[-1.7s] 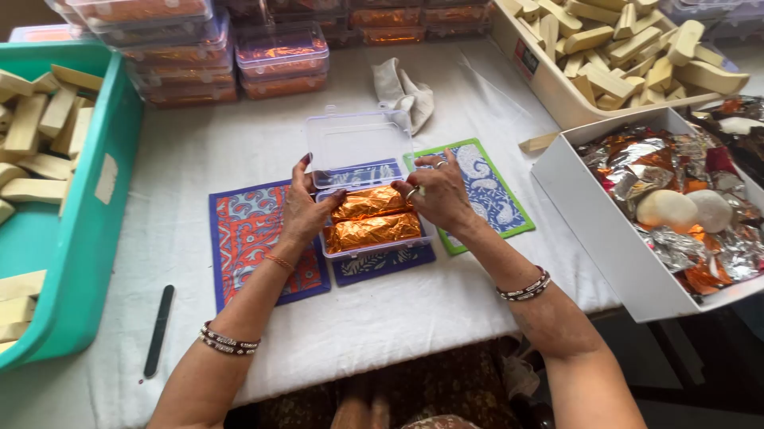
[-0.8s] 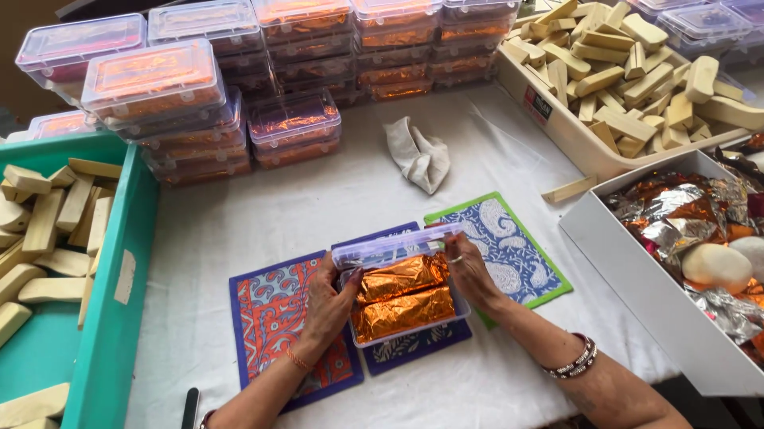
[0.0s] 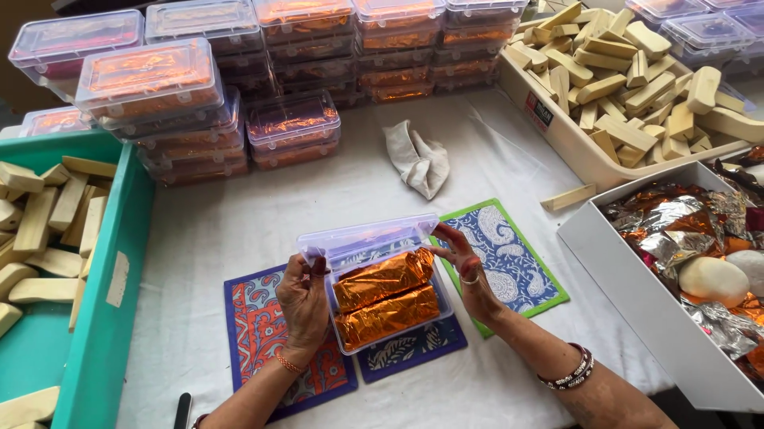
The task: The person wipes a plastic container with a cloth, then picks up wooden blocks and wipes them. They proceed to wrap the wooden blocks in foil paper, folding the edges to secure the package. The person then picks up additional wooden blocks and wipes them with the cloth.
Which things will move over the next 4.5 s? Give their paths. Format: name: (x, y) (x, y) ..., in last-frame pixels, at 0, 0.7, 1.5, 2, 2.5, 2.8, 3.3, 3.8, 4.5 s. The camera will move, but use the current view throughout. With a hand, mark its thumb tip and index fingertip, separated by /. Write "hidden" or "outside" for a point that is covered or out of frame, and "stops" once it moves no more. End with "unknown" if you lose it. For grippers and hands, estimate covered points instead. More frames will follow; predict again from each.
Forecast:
clear plastic container with orange foil bars: (380, 290) (380, 295) (386, 285) (384, 268) stops
white cloth: (417, 160) (417, 160) (417, 160) (417, 160) (417, 160) (417, 160) (403, 188) (321, 286) (341, 267)
left hand: (324, 263)/(328, 264) (321, 288)/(346, 270) (387, 343)/(382, 279) (381, 309)/(348, 249) (386, 308)/(348, 252) (388, 307)/(353, 253) (387, 302)/(347, 244) (367, 294)/(351, 263) (372, 304)/(316, 240)
right hand: (477, 264)/(433, 224) (469, 273)/(432, 240) (408, 286)/(406, 256) (459, 240)/(470, 219) (432, 218)/(437, 183) (390, 190)/(396, 150) (410, 174)/(420, 181) (345, 299)/(326, 272) (345, 300)/(334, 268)

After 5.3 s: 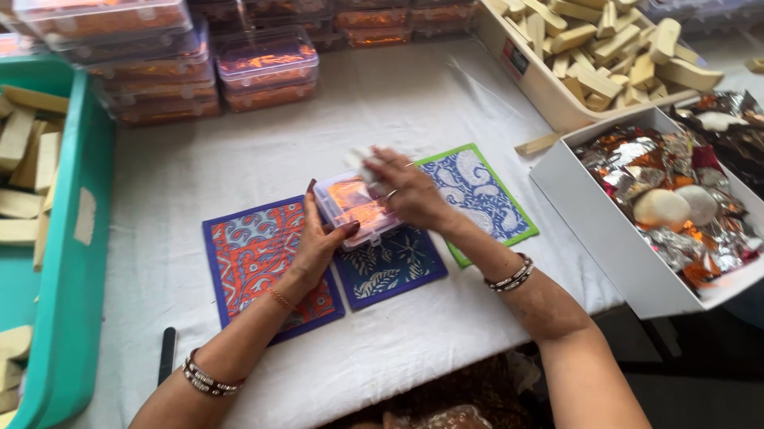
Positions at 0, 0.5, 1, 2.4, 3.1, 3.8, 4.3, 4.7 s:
white cloth: (368, 170) (359, 160) (320, 193) (351, 178) (377, 157) (370, 162) (376, 147) (346, 185)
left hand: (356, 222)/(314, 182) (357, 222)/(322, 183) (353, 230)/(330, 193) (359, 223)/(319, 184) (360, 219)/(321, 180) (359, 218)/(322, 180) (356, 217)/(320, 178) (339, 204)/(320, 180)
right hand: (372, 187)/(367, 160) (366, 183)/(358, 157) (337, 243)/(318, 209) (353, 212)/(338, 179) (371, 183)/(365, 153) (363, 190)/(354, 154) (380, 170)/(374, 149) (350, 231)/(339, 197)

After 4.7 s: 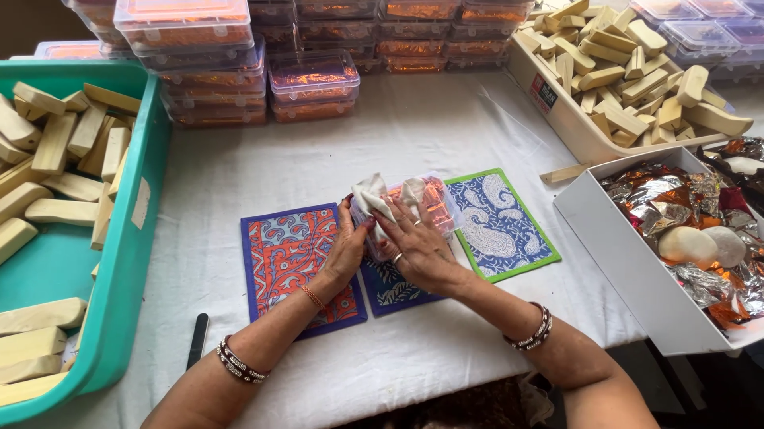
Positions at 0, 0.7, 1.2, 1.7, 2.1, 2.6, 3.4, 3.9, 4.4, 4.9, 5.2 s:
clear plastic container with orange foil bars: (406, 217) (404, 216) (410, 218) (396, 224) (373, 207) (392, 224) (414, 232) (371, 206) (407, 208) (415, 216) (405, 216)
white cloth: (381, 198) (381, 200) (435, 160) (417, 167) (434, 207) (415, 171) (426, 170) (419, 211) (438, 162) (369, 222) (409, 176)
left hand: (372, 216)/(354, 192) (386, 234)/(358, 192) (394, 243)/(364, 192) (364, 217)/(356, 200) (345, 205)/(331, 192) (361, 215)/(353, 201) (404, 253)/(375, 207) (354, 210)/(339, 191) (364, 211)/(355, 197) (390, 237)/(382, 212) (388, 229)/(362, 195)
right hand: (381, 242)/(373, 209) (387, 238)/(377, 204) (455, 176)/(444, 162) (446, 179)/(426, 169) (431, 187)/(416, 177) (445, 179)/(423, 177) (461, 177)/(435, 179) (435, 192)/(406, 193) (442, 178)/(435, 169) (381, 263)/(381, 214) (417, 202)/(416, 175)

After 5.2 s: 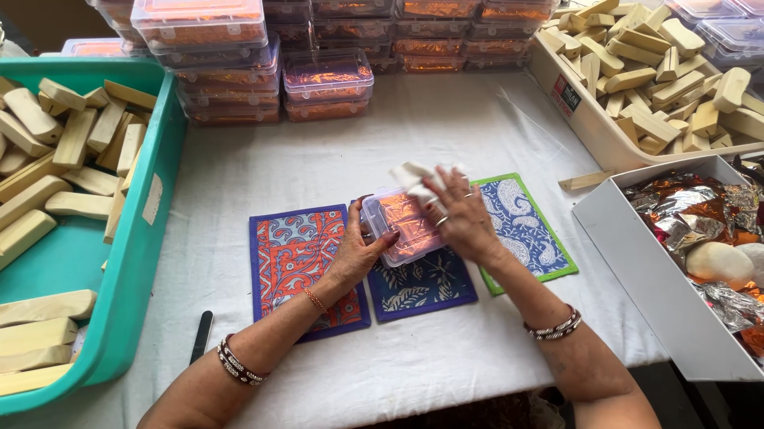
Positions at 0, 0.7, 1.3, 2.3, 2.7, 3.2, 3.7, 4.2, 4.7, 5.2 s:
clear plastic container with orange foil bars: (414, 220) (411, 222) (419, 217) (414, 220) (420, 216) (419, 221) (390, 202) (423, 231) (386, 202) (420, 219)
white cloth: (420, 180) (436, 178) (376, 213) (439, 173) (376, 219) (437, 167) (443, 196) (434, 181) (445, 210) (373, 230)
left hand: (396, 233)/(372, 198) (395, 232)/(368, 201) (396, 234)/(368, 198) (396, 231)/(371, 200) (396, 240)/(385, 210) (401, 242)/(377, 200) (364, 216)/(340, 192) (395, 240)/(383, 204) (364, 215)/(339, 194) (396, 247)/(364, 203)
right hand: (428, 207)/(427, 179) (421, 215)/(412, 187) (384, 264)/(374, 226) (439, 200)/(436, 179) (386, 256)/(379, 221) (463, 181)/(451, 169) (452, 188)/(438, 176) (471, 178)/(442, 174) (446, 192)/(436, 184) (382, 272)/(368, 238)

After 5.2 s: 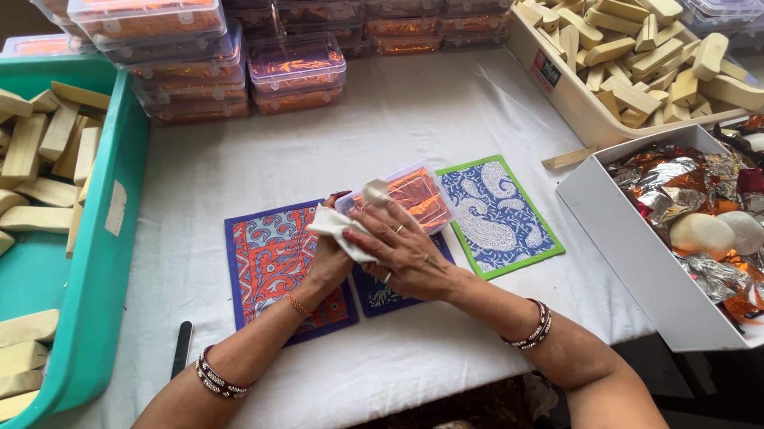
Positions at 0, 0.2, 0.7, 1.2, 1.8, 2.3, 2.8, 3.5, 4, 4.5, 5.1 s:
clear plastic container with orange foil bars: (398, 207) (390, 219) (406, 218) (370, 192) (393, 218) (399, 215) (354, 197) (395, 216) (393, 213) (391, 216) (396, 221)
white cloth: (349, 223) (396, 179) (425, 156) (427, 188) (360, 198) (412, 151) (415, 190) (357, 206) (420, 155) (361, 196) (417, 152)
left hand: (375, 238)/(339, 194) (373, 226)/(349, 192) (386, 248)/(366, 198) (342, 205)/(321, 182) (372, 231)/(346, 189) (375, 236)/(357, 197) (314, 197)/(309, 188) (364, 223)/(348, 195) (370, 220)/(351, 193) (365, 224)/(344, 192) (377, 236)/(342, 185)
right hand: (361, 265)/(343, 231) (391, 212)/(382, 179) (455, 157)/(427, 162) (424, 178)/(415, 175) (374, 231)/(369, 190) (450, 158)/(421, 161) (415, 184)/(405, 177) (374, 250)/(364, 205) (435, 170)/(422, 173) (381, 229)/(369, 189) (440, 166)/(424, 171)

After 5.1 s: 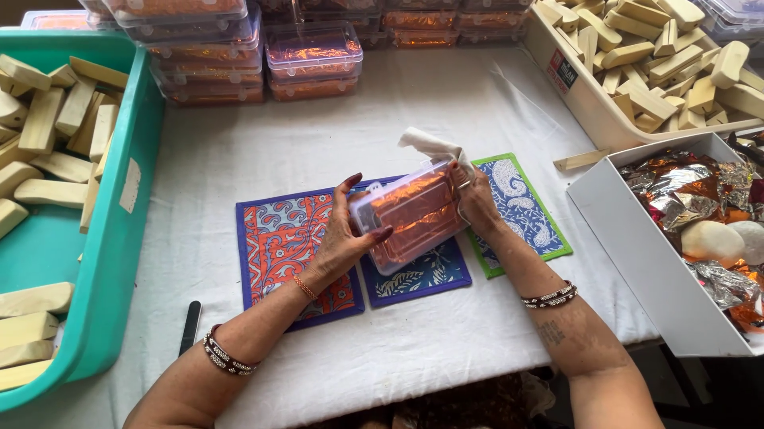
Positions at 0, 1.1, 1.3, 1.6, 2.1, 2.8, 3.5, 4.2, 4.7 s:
clear plastic container with orange foil bars: (409, 216) (415, 205) (406, 225) (389, 195) (414, 198) (413, 208) (416, 205) (406, 202) (393, 188)
white cloth: (434, 148) (435, 139) (420, 157) (431, 169) (453, 138) (369, 187) (372, 199) (437, 146) (436, 152)
left hand: (391, 230)/(358, 177) (374, 217)/(379, 192) (378, 218)/(380, 210) (358, 200)/(356, 188) (350, 199)/(371, 201) (388, 223)/(369, 190) (393, 230)/(381, 194) (386, 217)/(347, 175) (369, 205)/(320, 169)
right hand: (457, 163)/(439, 168) (443, 173)/(433, 160) (431, 185)/(421, 183) (448, 169)/(422, 168) (461, 160)/(450, 152) (389, 225)/(381, 186) (380, 246)/(373, 214) (454, 161)/(444, 152) (442, 167)/(432, 159)

